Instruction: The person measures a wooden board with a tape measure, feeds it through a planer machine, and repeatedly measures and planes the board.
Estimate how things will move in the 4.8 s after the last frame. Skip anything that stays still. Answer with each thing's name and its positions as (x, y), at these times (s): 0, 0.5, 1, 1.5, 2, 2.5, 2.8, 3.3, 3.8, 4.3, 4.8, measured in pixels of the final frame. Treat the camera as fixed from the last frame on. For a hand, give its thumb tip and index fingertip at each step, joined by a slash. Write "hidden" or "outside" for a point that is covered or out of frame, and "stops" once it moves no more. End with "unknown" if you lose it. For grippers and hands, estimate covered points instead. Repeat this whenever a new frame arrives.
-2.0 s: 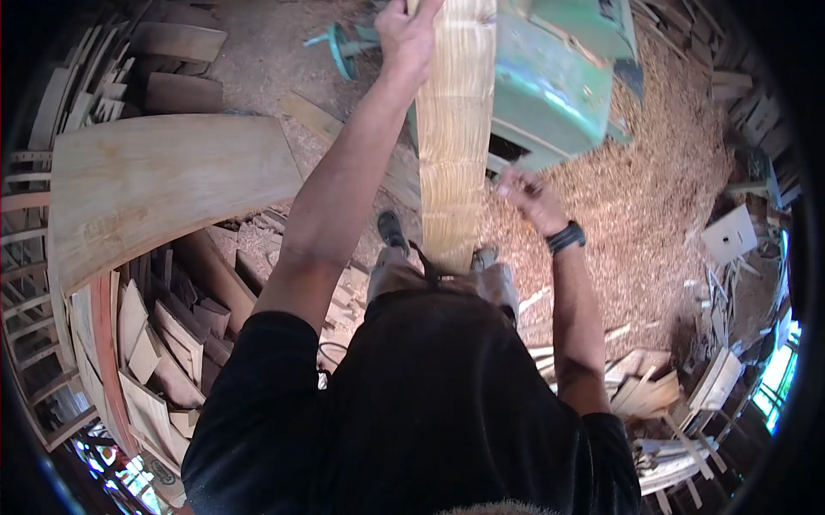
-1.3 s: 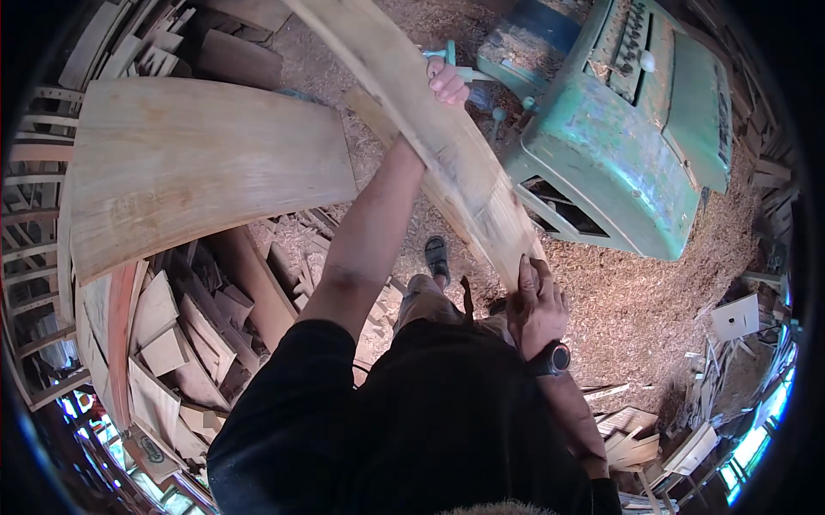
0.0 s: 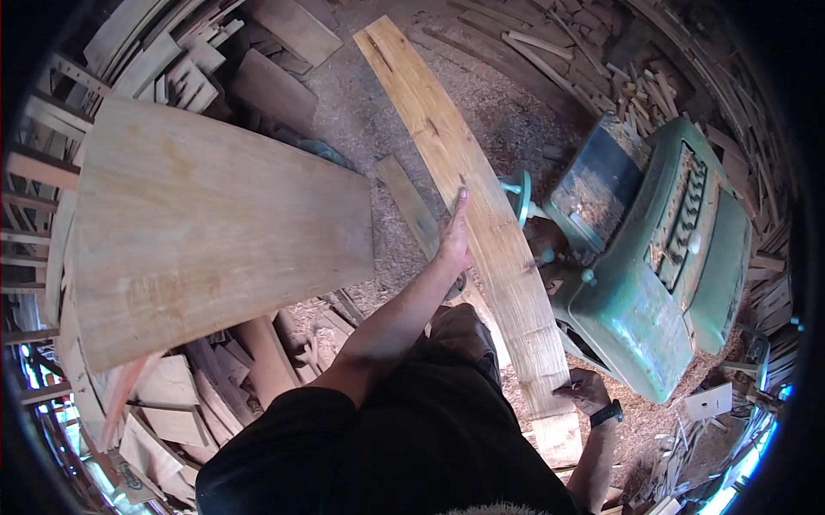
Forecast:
long knotty wooden board: (487, 219) (445, 189) (468, 149) (473, 89) (501, 57) (509, 48) (505, 39) (493, 78) (507, 72) (538, 96) (534, 121)
orange tape measure: hidden hidden hidden hidden hidden hidden hidden (510, 85) (495, 75) (492, 77) (480, 104)
left hand: (465, 187)/(475, 187) (345, 106)/(374, 101) (300, 85)/(326, 89) (287, 70)/(311, 63) (360, 8)/(367, 13) outside outside outside outside/(417, 12) (444, 41)/(443, 45) (435, 45)/(441, 45)
right hand: (555, 392)/(560, 383) (572, 348)/(582, 335) (570, 165)/(577, 159) (554, 92)/(560, 78) (584, 89)/(591, 80) (588, 100)/(597, 93) (587, 102)/(598, 96) (545, 86)/(533, 92) (533, 97)/(514, 72) (531, 94)/(505, 73) (502, 108)/(496, 107)

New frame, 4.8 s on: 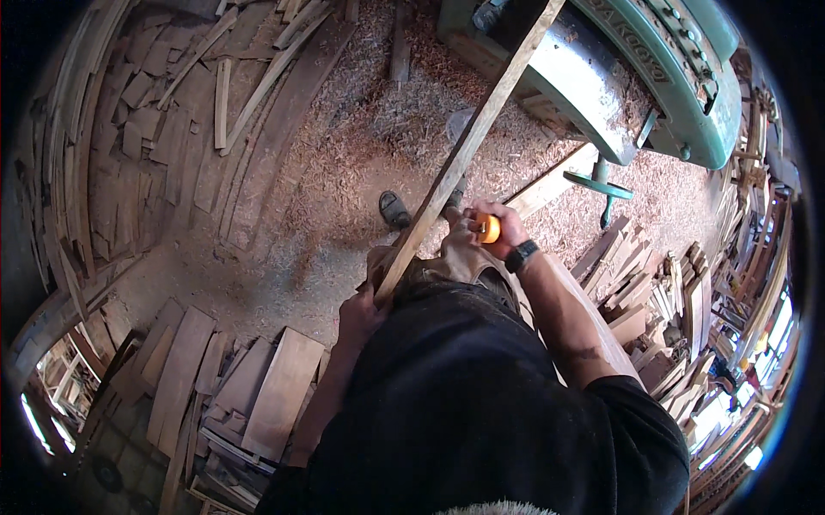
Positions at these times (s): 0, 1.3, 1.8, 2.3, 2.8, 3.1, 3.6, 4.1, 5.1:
long knotty wooden board: (470, 139) (476, 143) (472, 140) (430, 138) (423, 159) (418, 166) (400, 169) (389, 171) (420, 140)
orange tape measure: (487, 228) (528, 158) (524, 154) (515, 164) (505, 168) (488, 177) (475, 180) (452, 171) (421, 236)
left hand: (392, 295)/(374, 281) (393, 296)/(373, 273) (391, 292)/(375, 275) (362, 263)/(355, 264) (372, 258)/(380, 259) (375, 250)/(391, 274) (375, 256)/(389, 283) (367, 258)/(391, 273) (344, 293)/(337, 281)
right hand: (484, 197)/(475, 200) (514, 155)/(520, 140) (515, 151)/(518, 136) (500, 160)/(504, 149) (490, 167)/(493, 152) (476, 179)/(475, 160) (464, 181)/(460, 163) (443, 176)/(440, 157) (397, 233)/(396, 233)

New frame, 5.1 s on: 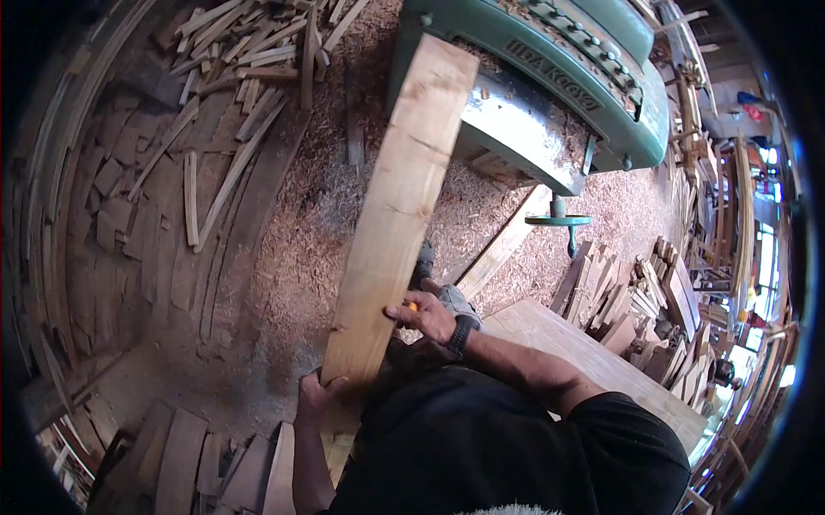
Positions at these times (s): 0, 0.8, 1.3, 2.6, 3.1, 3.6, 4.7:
long knotty wooden board: (393, 219) (456, 229) (464, 238) (463, 226) (461, 209) (459, 198) (451, 184)
orange tape measure: (411, 308) hidden hidden hidden (496, 247) (492, 252) (507, 241)
left hand: (347, 375)/(336, 365) (397, 324)/(386, 335) (431, 292)/(420, 294) (404, 347)/(397, 346) (407, 327)/(402, 328) (416, 304)/(414, 301) (400, 316)/(390, 319)
right hand: (390, 309)/(387, 309) (466, 261)/(462, 275) (492, 223)/(490, 234) (491, 227)/(484, 235) (495, 212)/(489, 221) (478, 238)/(475, 245) (510, 217)/(499, 231)

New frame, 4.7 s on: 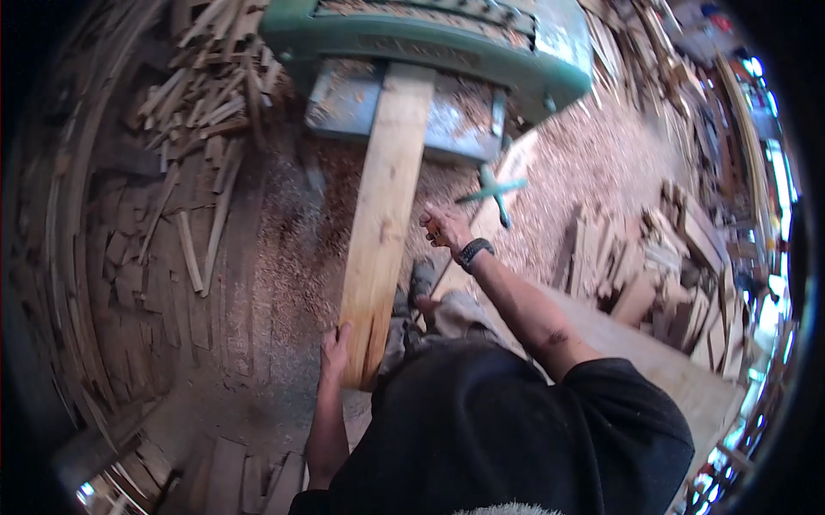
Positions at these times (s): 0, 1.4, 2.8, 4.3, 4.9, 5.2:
long knotty wooden board: (389, 187) (368, 127) (368, 127) (368, 127) (368, 127) (388, 16)
orange tape measure: (433, 229) hidden hidden (532, 15) outside outside
left hand: (349, 322)/(348, 326) (529, 118)/(525, 108) (551, 64)/(549, 59) outside stops
right hand: (427, 205)/(425, 222) (567, 301)/(562, 307) (621, 141)/(619, 147) (522, 5)/(520, 9) outside outside

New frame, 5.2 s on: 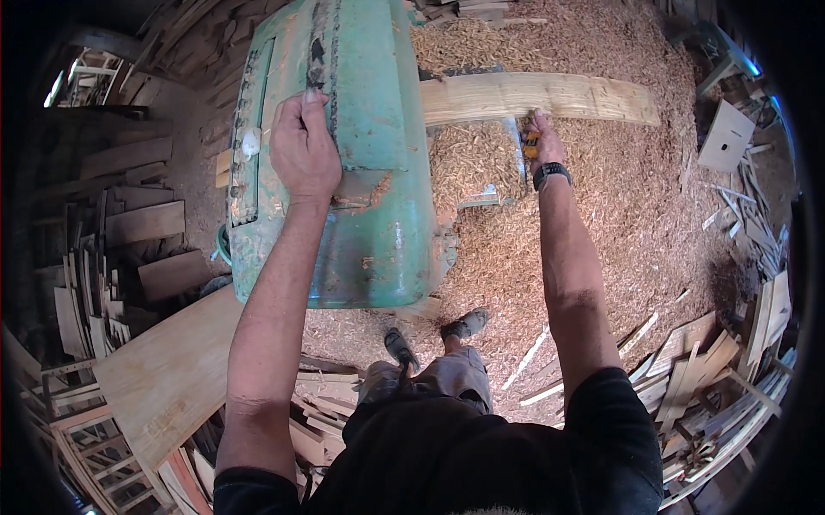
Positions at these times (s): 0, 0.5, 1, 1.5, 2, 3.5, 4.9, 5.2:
long knotty wooden board: (458, 98) (510, 85) (531, 81) (528, 84) (519, 88) (527, 94) (557, 96) (563, 94)
orange tape measure: (530, 144) (558, 130) (562, 116) (560, 117) (548, 127) (523, 130) (586, 127) (595, 126)
left hand: (311, 91)/(322, 96) (328, 85)/(327, 93) (345, 76)/(347, 84) (337, 82)/(326, 80) (324, 90)/(322, 95) (305, 100)/(311, 104) (300, 102)/(310, 100) (298, 100)/(309, 100)
right hand: (539, 107)/(535, 120) (546, 97)/(536, 101) (553, 86)/(547, 93) (549, 86)/(545, 94) (538, 93)/(533, 99) (524, 96)/(525, 105) (589, 98)/(588, 104) (600, 99)/(602, 104)

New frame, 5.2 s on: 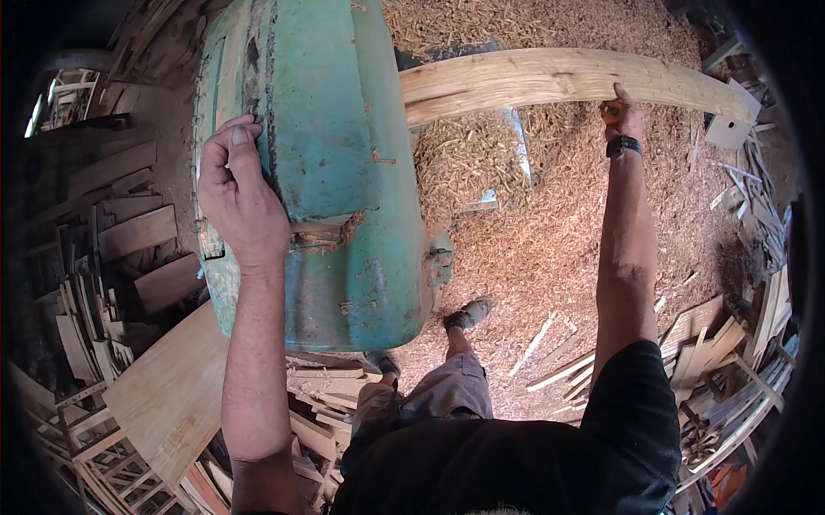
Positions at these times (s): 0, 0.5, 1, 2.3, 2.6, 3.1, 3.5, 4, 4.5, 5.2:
long knotty wooden board: (574, 75) (630, 117) (576, 268) (425, 390) (436, 396) (457, 361) (464, 345) (471, 326) (450, 326) (450, 326)
orange tape measure: (611, 112) (672, 159) (636, 294) hidden hidden hidden (411, 425) (413, 424) (415, 424) (423, 407)
long pale wooden board: (363, 308) (363, 308) (363, 308) (363, 308) (363, 308) (363, 308) (363, 308) (363, 308) (363, 301) (328, 347)
left hand: (238, 129)/(257, 122) (233, 141)/(252, 136) (233, 115)/(247, 101) (339, 404)/(338, 404) (340, 430)/(341, 422) (390, 372)/(388, 358) (392, 352)/(385, 342) (390, 323)/(385, 315) (397, 296)/(399, 270) (354, 340)/(356, 334)
right hand: (617, 83)/(619, 88) (682, 130)/(681, 132) (652, 274)/(648, 266) (467, 368)/(469, 370) (474, 385)/(470, 384) (444, 396)/(449, 393) (409, 417)/(416, 412) (417, 421)/(421, 416) (415, 422)/(423, 416) (419, 401)/(425, 394)

